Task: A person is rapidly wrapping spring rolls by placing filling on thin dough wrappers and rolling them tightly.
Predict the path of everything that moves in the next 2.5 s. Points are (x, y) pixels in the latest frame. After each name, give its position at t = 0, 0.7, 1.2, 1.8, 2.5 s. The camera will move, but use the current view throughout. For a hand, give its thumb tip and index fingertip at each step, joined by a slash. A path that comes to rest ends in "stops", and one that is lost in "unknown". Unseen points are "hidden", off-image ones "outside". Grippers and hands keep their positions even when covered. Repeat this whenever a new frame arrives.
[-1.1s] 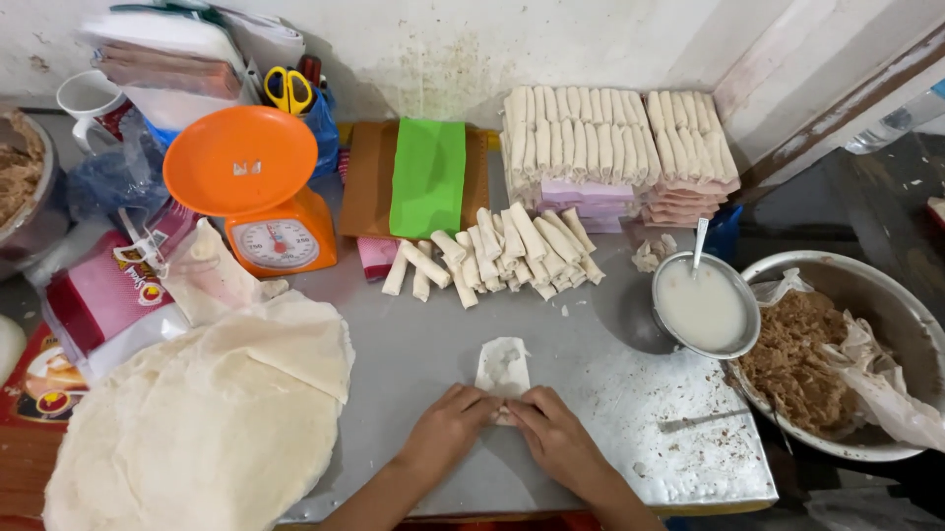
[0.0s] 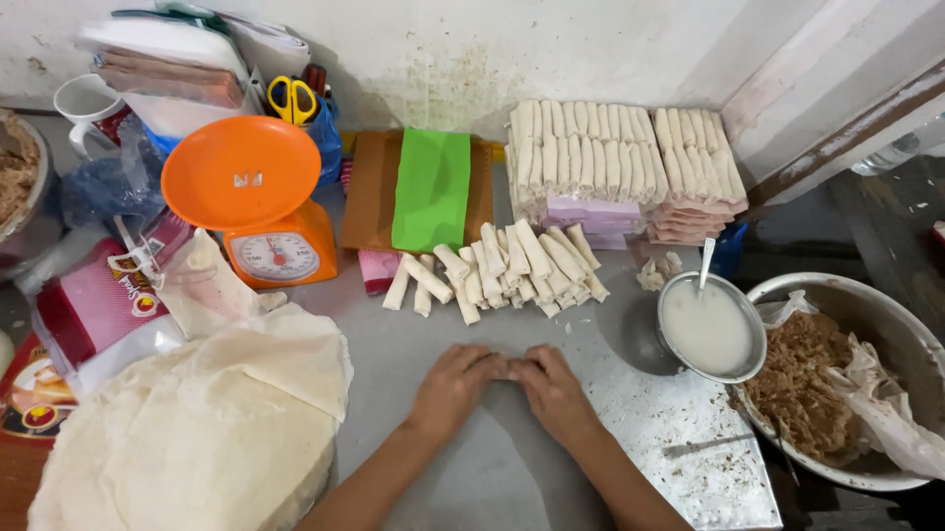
spring roll: (506, 369) (498, 332) (466, 258) stops
thin round dough wrapper: hidden hidden (208, 449) (519, 451) (511, 407)
left hand: (487, 373)/(496, 357) (449, 379)/(459, 329) outside/(434, 525) (454, 429)/(444, 440) (475, 433)/(461, 444)
right hand: (522, 371)/(515, 359) (525, 347)/(512, 328) (272, 460)/(264, 409) (525, 374)/(515, 361) (485, 421)/(484, 429)

